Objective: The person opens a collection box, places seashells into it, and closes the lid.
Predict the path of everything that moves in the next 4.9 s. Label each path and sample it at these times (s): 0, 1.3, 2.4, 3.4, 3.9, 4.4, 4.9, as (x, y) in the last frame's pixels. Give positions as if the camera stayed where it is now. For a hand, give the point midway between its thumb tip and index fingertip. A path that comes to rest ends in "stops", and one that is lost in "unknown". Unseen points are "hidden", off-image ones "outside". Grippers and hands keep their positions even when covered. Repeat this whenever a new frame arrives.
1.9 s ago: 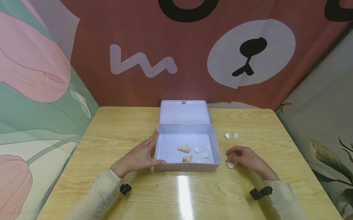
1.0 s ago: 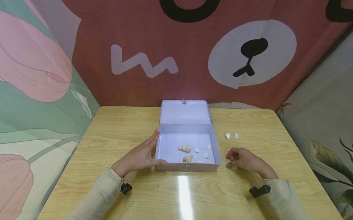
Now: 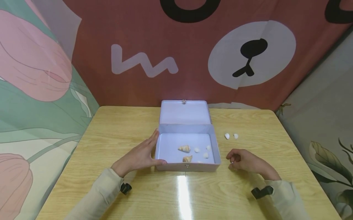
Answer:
white oval seashell: (233, 160) hidden (239, 148) (225, 136) (218, 133) (215, 135) (210, 136)
right hand: (230, 164) (234, 155) (236, 145) (225, 134) (222, 132) (221, 134) (216, 135)

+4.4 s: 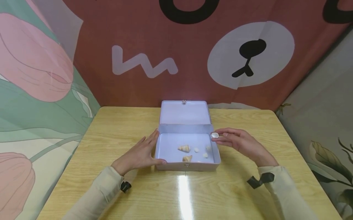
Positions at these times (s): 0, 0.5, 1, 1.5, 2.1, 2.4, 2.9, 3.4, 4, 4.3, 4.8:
white oval seashell: (215, 135) (210, 135) (206, 136) (195, 156) stops
right hand: (220, 134) (216, 134) (211, 132) (209, 131) (214, 131) (220, 129) (229, 127) (234, 127) (235, 130) (232, 131) (228, 135)

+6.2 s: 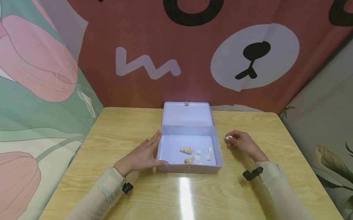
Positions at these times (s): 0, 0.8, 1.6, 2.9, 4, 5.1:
white ridged seashell: (229, 137) (229, 135) (234, 128) (212, 128) (204, 133) (196, 154)
right hand: (229, 139) (230, 133) (235, 125) (213, 125) (206, 130) (214, 129)

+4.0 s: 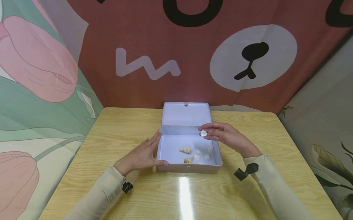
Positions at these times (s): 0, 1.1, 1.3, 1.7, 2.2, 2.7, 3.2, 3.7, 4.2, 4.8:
white ridged seashell: (204, 133) (195, 154) stops
right hand: (205, 130) (213, 128) (217, 127) (230, 125) (243, 128) (243, 131) (241, 134) (239, 137) stops

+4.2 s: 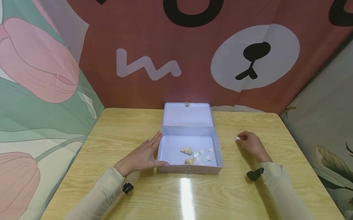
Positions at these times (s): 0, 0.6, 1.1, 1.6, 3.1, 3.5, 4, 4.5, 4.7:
small white seashell: (238, 139) (241, 139) (244, 137) (240, 136) (231, 129) (229, 129) (227, 128) (221, 128) (217, 128)
right hand: (239, 140) (240, 139) (243, 136) (241, 134) (232, 128) (231, 127) (229, 126) (223, 127) (219, 127)

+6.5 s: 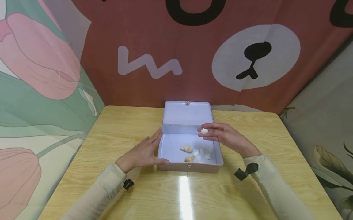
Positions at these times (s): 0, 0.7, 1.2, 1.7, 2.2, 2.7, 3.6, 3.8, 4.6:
small white seashell: (204, 131) (197, 155) stops
lavender metal box lid: (188, 113) (188, 113) (188, 113) (188, 113) (188, 113) (188, 113) (188, 112) (188, 111) (189, 106)
left hand: (167, 147) (167, 147) (167, 147) (167, 143) (165, 134) (164, 124) (165, 121) stops
right hand: (205, 130) (205, 131) (213, 129) (221, 126) (217, 127) (215, 125) (214, 122) stops

